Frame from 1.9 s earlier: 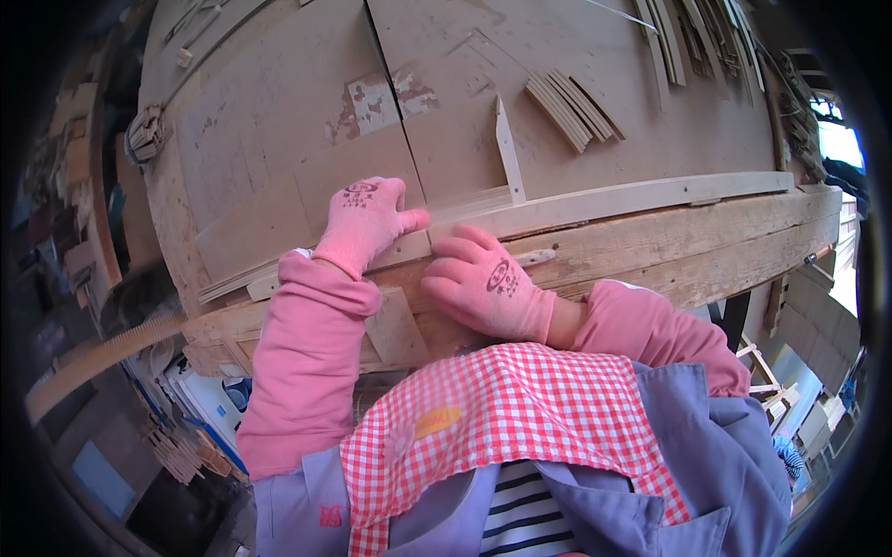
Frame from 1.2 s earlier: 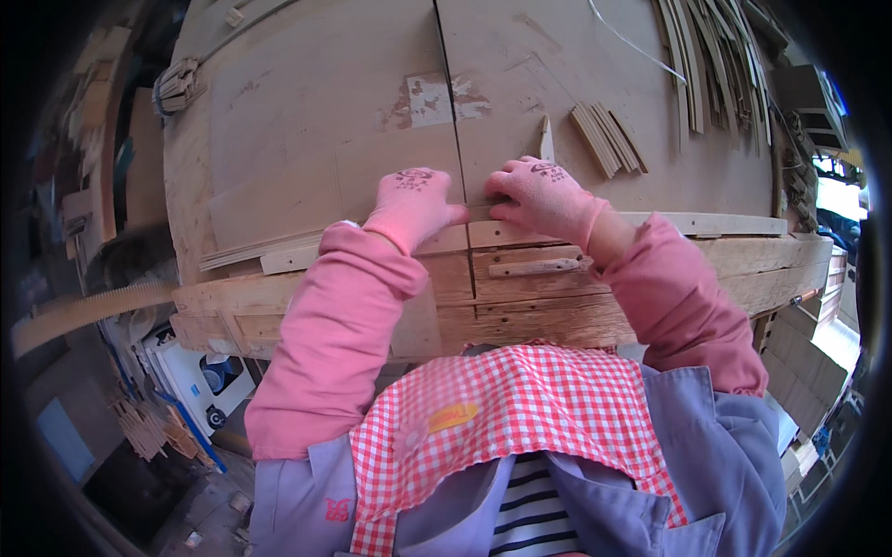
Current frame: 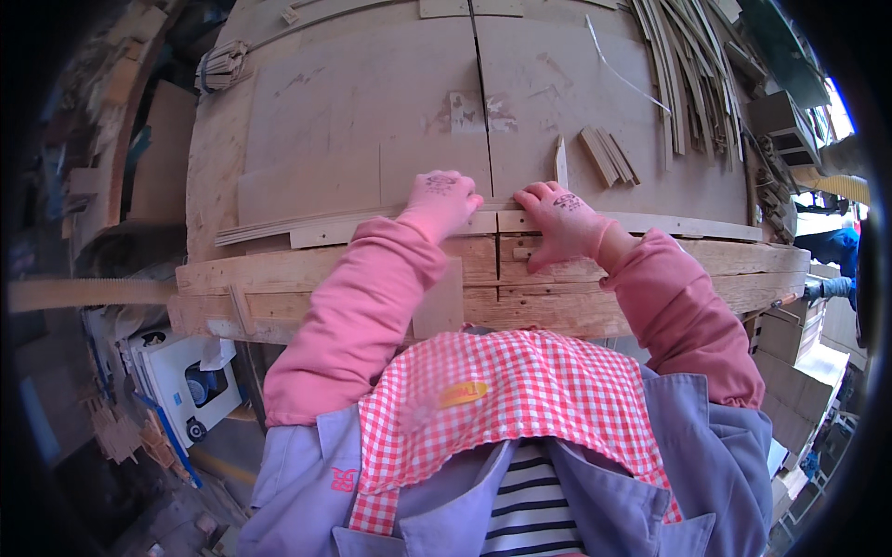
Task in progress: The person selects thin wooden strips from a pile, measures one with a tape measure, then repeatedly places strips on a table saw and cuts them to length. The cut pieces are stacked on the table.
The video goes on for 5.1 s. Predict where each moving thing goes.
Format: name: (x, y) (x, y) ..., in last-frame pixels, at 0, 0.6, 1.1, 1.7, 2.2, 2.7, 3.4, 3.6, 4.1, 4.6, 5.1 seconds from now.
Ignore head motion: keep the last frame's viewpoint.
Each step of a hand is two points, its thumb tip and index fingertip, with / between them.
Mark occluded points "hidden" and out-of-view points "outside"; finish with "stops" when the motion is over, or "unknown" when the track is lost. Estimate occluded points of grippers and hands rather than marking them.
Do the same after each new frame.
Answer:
bundle of long thin wooden strips: (383, 212) (385, 205) (385, 202) (385, 202) (379, 198) (350, 206) (354, 214) (342, 209) (329, 202) (329, 204) (338, 204)
small bunch of short wooden strips: hidden hidden hidden hidden hidden (529, 198) (528, 198) (527, 194) (525, 187) (525, 191) (644, 154)
left hand: (479, 199)/(465, 197) (446, 191)/(436, 198) (442, 187)/(433, 194) (441, 185)/(432, 191) (440, 182)/(431, 187) (441, 186)/(435, 186) (284, 234)/(287, 213) (277, 231)/(275, 213) (265, 237)/(263, 219) (263, 239)/(261, 221) (269, 237)/(268, 217)

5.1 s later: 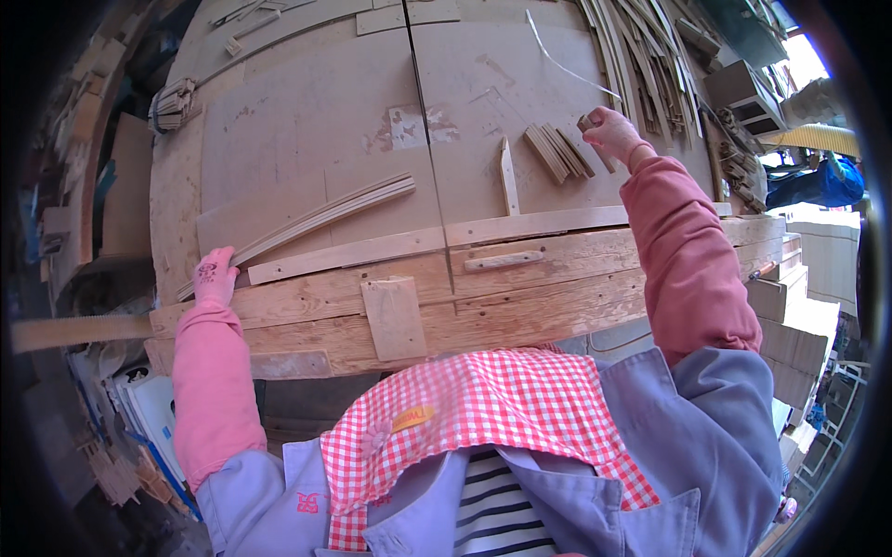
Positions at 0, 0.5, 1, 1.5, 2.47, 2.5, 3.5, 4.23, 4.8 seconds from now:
bundle of long thin wooden strips: (295, 230) (320, 228) (315, 228) (331, 241) (326, 249) (326, 250) (343, 242) stops
small bunch of short wooden strips: (598, 145) (579, 149) stops
left hand: (233, 271)/(229, 251) (250, 262)/(248, 244) (272, 251)/(270, 233) (294, 245)/(284, 244) (211, 259)/(199, 275) (211, 258)/(199, 274) (226, 259)/(215, 268) (303, 213)/(294, 207) (413, 224)/(385, 213)
right hand: (584, 136)/(588, 121) (571, 121)/(573, 125) (438, 202)/(423, 183) (426, 220)/(427, 209) unknown

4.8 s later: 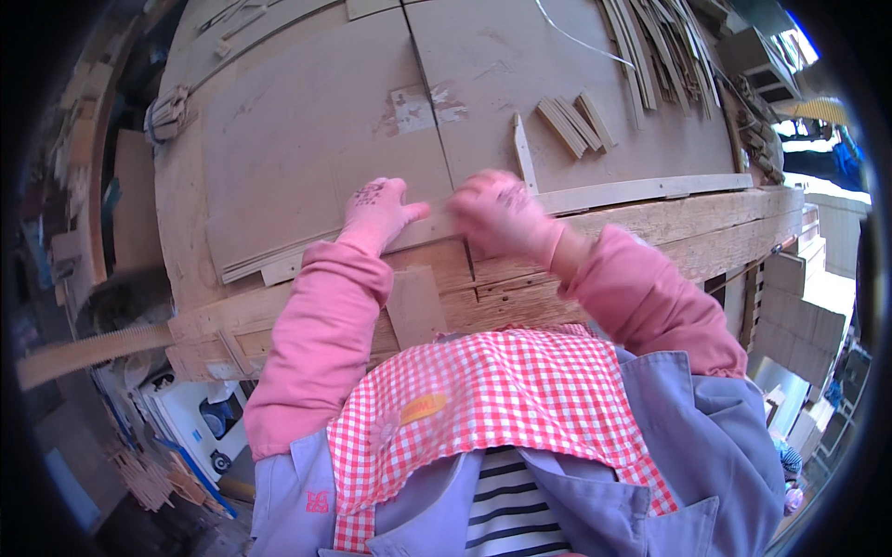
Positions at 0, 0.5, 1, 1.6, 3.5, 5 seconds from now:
bundle of long thin wooden strips: (355, 234) (356, 227) (354, 223) (357, 219) (354, 216) (332, 238)
left hand: (427, 210)/(397, 201) (421, 211)/(390, 201) (419, 208)/(391, 200) (419, 204)/(388, 197) (413, 195)/(382, 188) (265, 281)/(280, 241)
right hand: (465, 234)/(463, 220) (485, 259)/(469, 206) (503, 254)/(482, 189) (498, 248)/(483, 189) (491, 244)/(477, 185) (502, 187)/(486, 170)

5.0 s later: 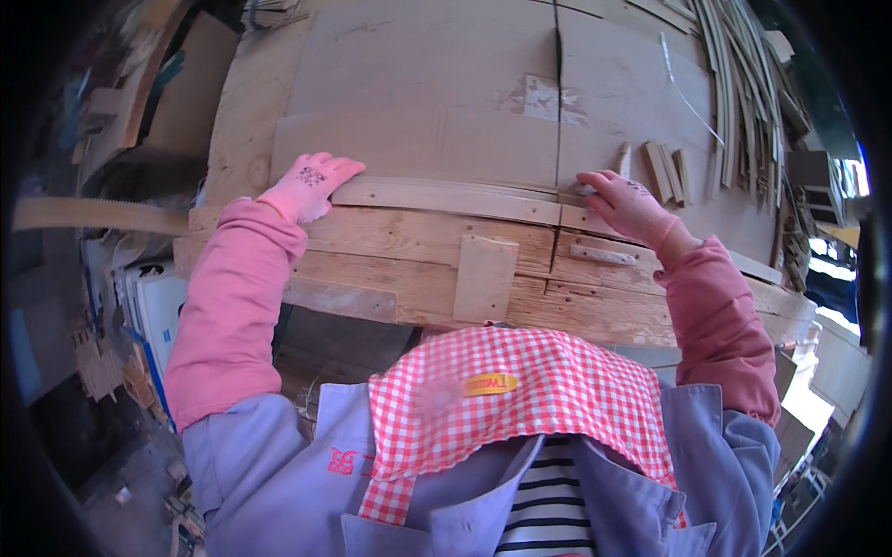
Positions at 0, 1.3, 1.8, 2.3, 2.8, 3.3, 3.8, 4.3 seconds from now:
bundle of long thin wooden strips: (411, 182) (406, 152) (404, 152) (404, 152) (405, 153) (403, 151) (402, 151) (435, 149)
small bunch of short wooden strips: (592, 192) (584, 184) (679, 154) (693, 185) (688, 182) (694, 180) (697, 184) (693, 188)
left hand: (324, 200)/(357, 166) (310, 185)/(310, 166) (306, 187)/(307, 169) (304, 187)/(304, 170) (304, 187)/(304, 169) (303, 188)/(303, 170) (301, 193)/(302, 176) (631, 181)/(624, 176)
right hand: (593, 199)/(582, 178) (567, 193)/(549, 162) (664, 142)/(663, 128) (687, 156)/(681, 153) (687, 157)/(681, 151) (690, 172)/(698, 157) (692, 174)/(693, 175) (678, 191)/(680, 186)

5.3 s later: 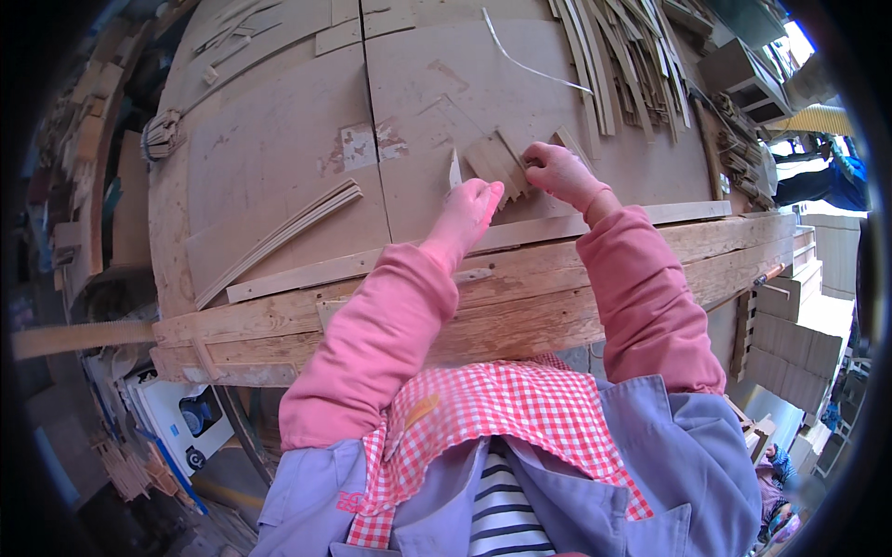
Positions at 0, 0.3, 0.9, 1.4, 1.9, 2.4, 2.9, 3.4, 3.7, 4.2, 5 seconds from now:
bundle of long thin wooden strips: (272, 240) (272, 240) (272, 240) (272, 240) (272, 240) (270, 240) (277, 264) (256, 287) (262, 252) (274, 237) (302, 261)
small bunch of short wooden strips: (571, 150) (571, 150) (573, 148) (522, 149) (521, 157) stops
left hand: (498, 185)/(494, 196) (490, 188)/(487, 197) (505, 173)/(506, 158) (515, 181)/(514, 166) (335, 204)/(321, 181) (319, 233)/(300, 204) (325, 263)/(318, 240) (348, 278)/(338, 255) (336, 227)/(324, 204) (314, 239)/(307, 207) (296, 238)/(294, 240)
right hand: (530, 171)/(526, 162) (558, 155)/(564, 141) (575, 162)/(583, 156) (532, 155)/(537, 142) (526, 156)/(522, 150) (540, 150)/(543, 141) (450, 175)/(438, 183) (363, 273)/(372, 283) (397, 218)/(393, 201) (406, 213)/(403, 200) (409, 221)/(412, 221)

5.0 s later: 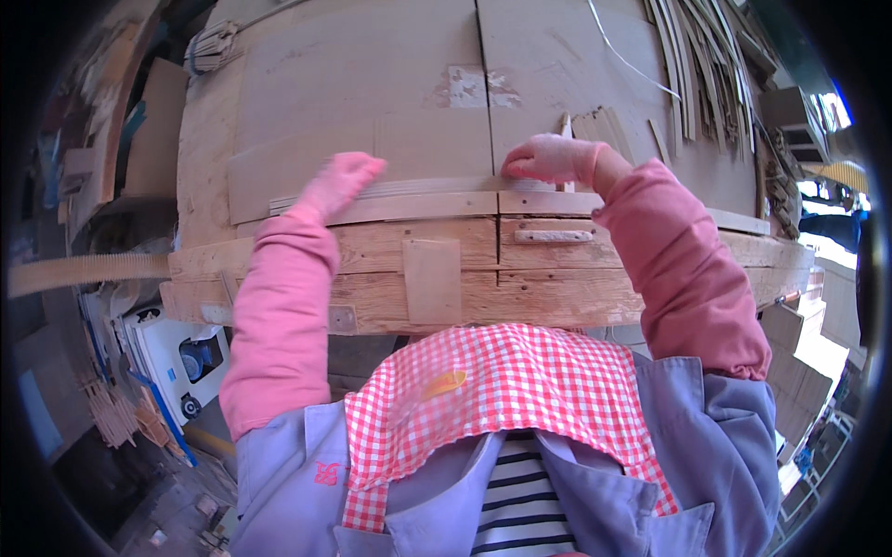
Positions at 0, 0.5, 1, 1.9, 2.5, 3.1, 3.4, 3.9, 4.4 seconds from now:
bundle of long thin wooden strips: (397, 189) (418, 191) (422, 197) (387, 194) (397, 190) (406, 185) (398, 186) (408, 185) (418, 189)
left hand: (375, 168)/(366, 172) (266, 191)/(258, 218) (276, 194)/(257, 217) (279, 191)/(273, 208) (291, 192)/(279, 206) (311, 192)/(281, 192) (309, 189)/(278, 189) (422, 176)/(405, 167) (454, 183)/(424, 166)
right hand: (509, 173)/(505, 174) (513, 174)/(502, 177) (478, 224)/(491, 185) (502, 185)/(502, 182) (513, 187)/(518, 179) (517, 206)/(520, 179) (526, 243)/(521, 174) (521, 240)/(515, 177) (516, 235)/(512, 180)

